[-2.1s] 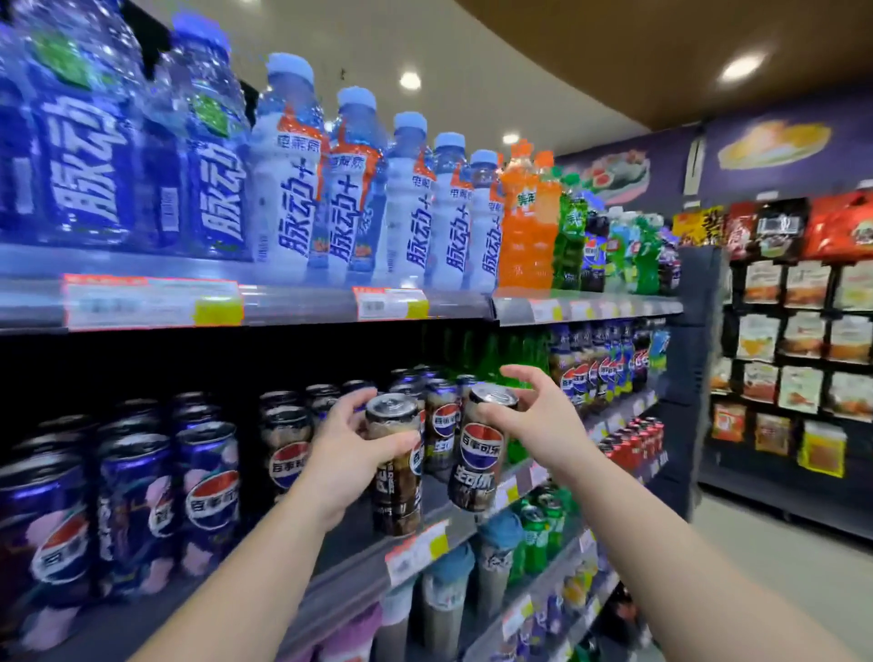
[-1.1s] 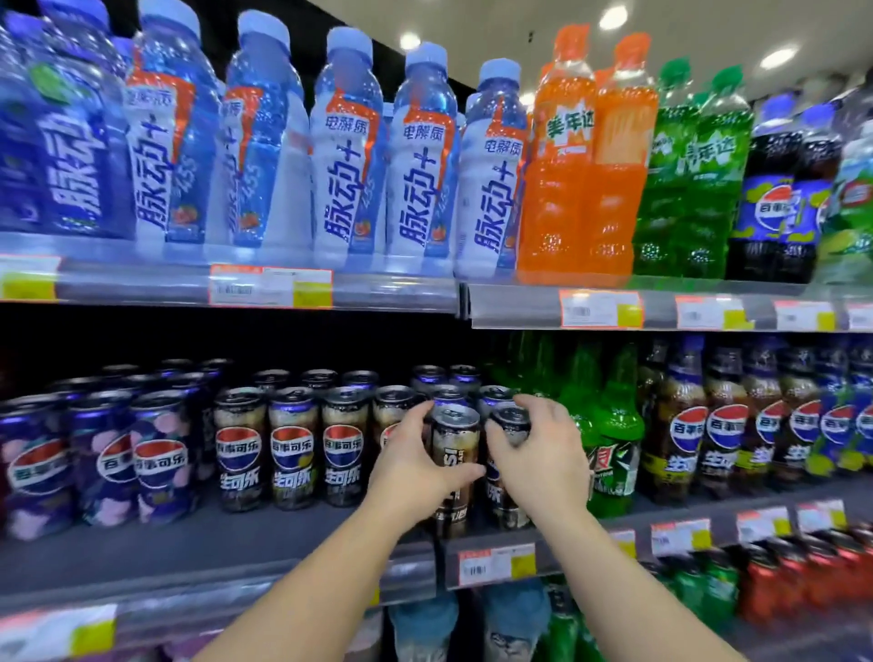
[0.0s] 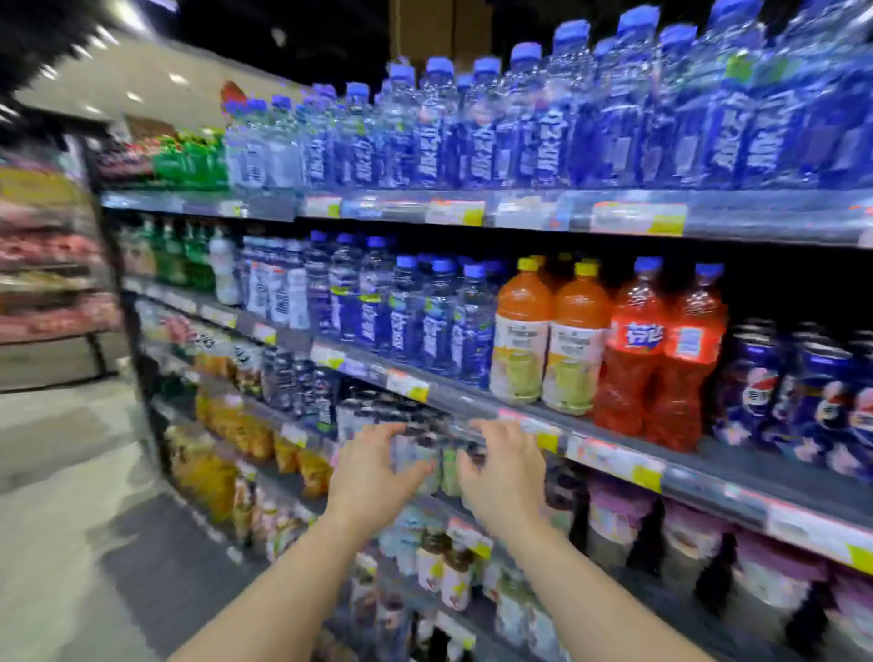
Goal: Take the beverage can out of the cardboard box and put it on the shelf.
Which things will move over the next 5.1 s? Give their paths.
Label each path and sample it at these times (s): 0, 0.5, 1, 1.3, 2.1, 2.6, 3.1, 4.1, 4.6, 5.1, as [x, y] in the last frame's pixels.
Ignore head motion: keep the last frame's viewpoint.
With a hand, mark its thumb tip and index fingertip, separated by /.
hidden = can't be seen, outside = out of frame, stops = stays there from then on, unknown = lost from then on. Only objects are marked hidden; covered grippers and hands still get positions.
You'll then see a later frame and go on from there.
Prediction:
blue-rimmed lemon Pepsi can: hidden [304, 658] [304, 658] [304, 658] [300, 649] [304, 656] outside [269, 565] [249, 422] [408, 460]
blue-rimmed lemon Pepsi can: hidden hidden [312, 660] [312, 660] outside outside [317, 660] [299, 580] [283, 440] [472, 501]
left hand: [431, 456]/[404, 417] [273, 435]/[258, 420] [251, 462]/[249, 456] [267, 525]/[276, 509] [303, 654]/[309, 632] outside/[310, 654] outside [274, 574]/[281, 552] [270, 426]/[293, 407] [459, 428]/[480, 369]
right hand: [461, 447]/[469, 421] [305, 430]/[312, 416] [284, 468]/[295, 458] [304, 542]/[321, 531] outside outside outside [288, 581]/[312, 561] [283, 440]/[313, 422] [497, 457]/[556, 416]

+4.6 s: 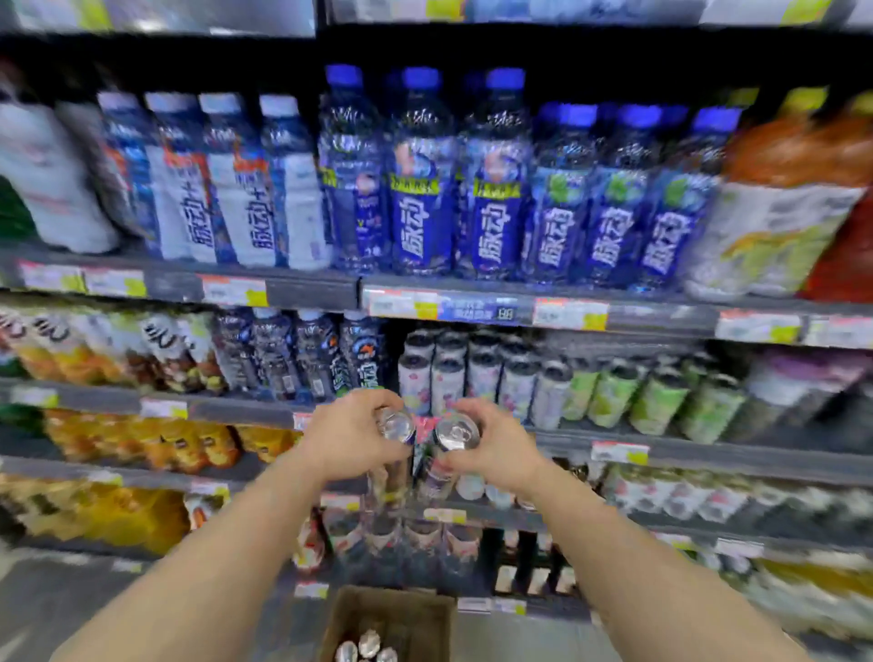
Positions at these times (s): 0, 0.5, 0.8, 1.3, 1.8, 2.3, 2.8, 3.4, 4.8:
blue-rimmed lemon Pepsi can: [393, 457] outside outside outside outside outside outside outside hidden
blue-rimmed lemon Pepsi can: [445, 457] outside outside outside outside outside outside outside hidden
left hand: [414, 446]/[405, 402] outside outside outside outside outside outside outside [305, 540]/[270, 520]
right hand: [437, 456]/[448, 411] outside outside outside outside outside outside outside [336, 524]/[346, 492]

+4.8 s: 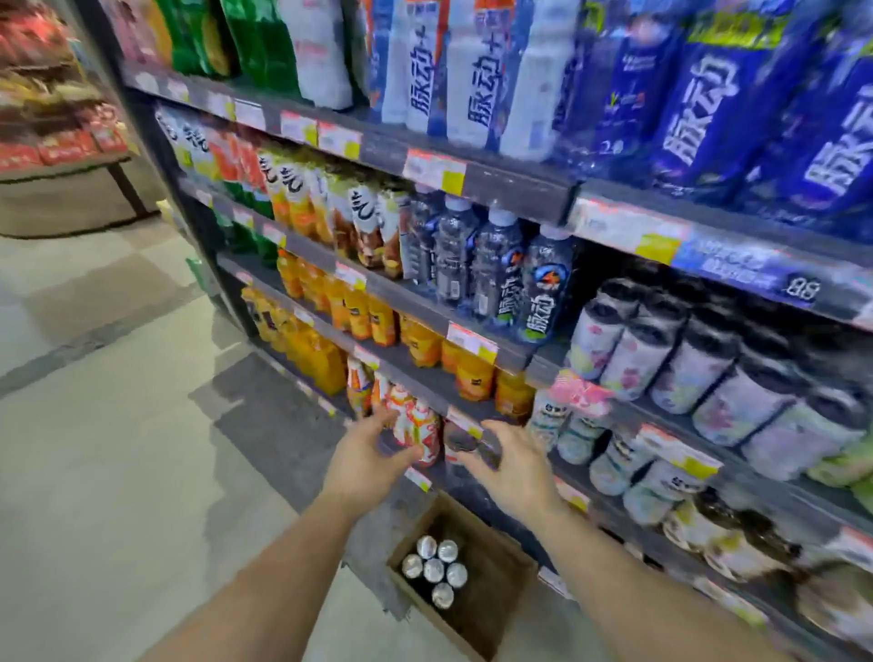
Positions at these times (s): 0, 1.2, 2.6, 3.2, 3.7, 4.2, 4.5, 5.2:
blue and pink Pepsi can: [447, 551] [447, 551] [449, 553] [461, 508] [743, 476] hidden hidden hidden
black and gold Pepsi can: [457, 576] [457, 576] [464, 567] [489, 542] [848, 536] hidden hidden hidden
left hand: [422, 448]/[398, 412] [449, 560]/[453, 529] [450, 565]/[453, 534] [466, 526]/[466, 495] [750, 432]/[726, 391] unknown
right hand: [456, 449]/[476, 421] [457, 583]/[471, 553] [455, 578]/[472, 553] [482, 549]/[497, 528] [799, 472]/[845, 453] unknown

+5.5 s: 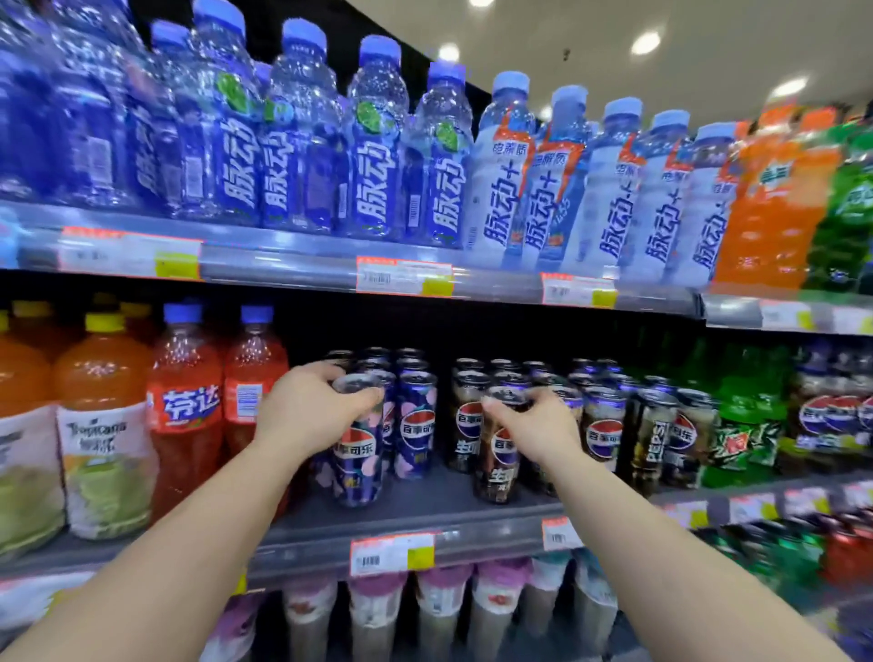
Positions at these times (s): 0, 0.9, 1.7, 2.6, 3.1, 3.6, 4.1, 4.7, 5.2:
blue and pink Pepsi can: [357, 441] [339, 452] [336, 441] stops
left hand: [388, 390]/[358, 388] [372, 394]/[324, 403] outside unknown
right hand: [485, 395]/[520, 396] [428, 410]/[449, 376] outside outside outside outside outside outside outside

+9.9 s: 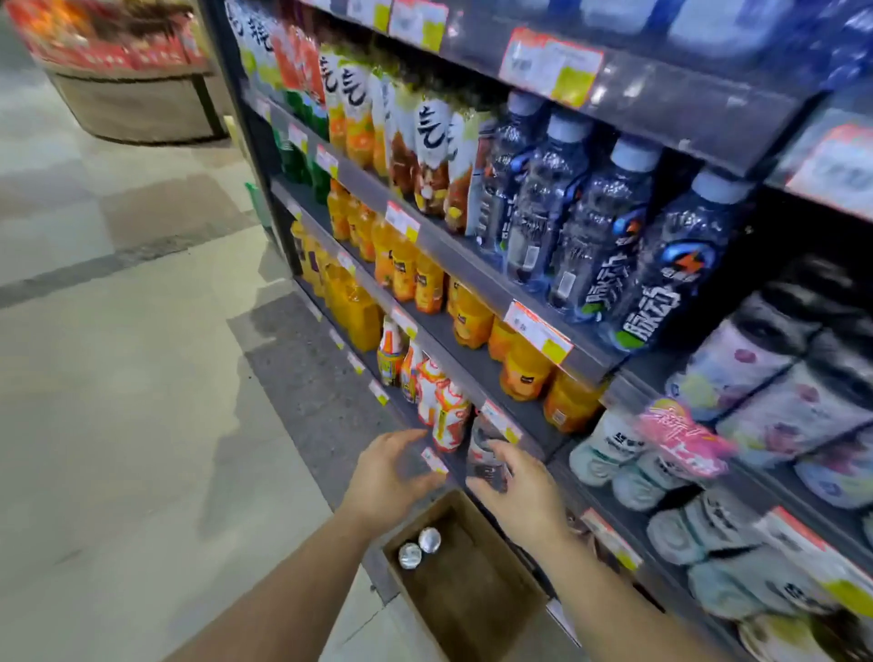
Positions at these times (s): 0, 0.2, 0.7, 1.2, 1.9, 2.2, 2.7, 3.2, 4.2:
dark silver-topped soda can: [430, 541] [430, 541] [430, 541] [426, 541] [454, 545] [437, 557] [426, 579] [442, 573] [451, 558]
dark silver-topped soda can: [409, 557] [409, 557] [409, 557] [409, 557] [409, 557] [409, 557] [412, 551] [428, 545] [435, 537]
left hand: [445, 478]/[426, 432] [442, 501]/[429, 465] [430, 563]/[423, 527] [432, 564]/[423, 521] [420, 574]/[432, 537] [414, 571]/[425, 533] [413, 568]/[422, 529] [423, 568]/[432, 528] [437, 557]/[439, 527]
right hand: [467, 479]/[484, 444] [459, 506]/[472, 477] [434, 547]/[441, 517] [424, 556]/[429, 521] [444, 567]/[451, 537] [428, 577]/[429, 538] [423, 586]/[406, 552] [440, 584]/[425, 549] [447, 574]/[440, 535]

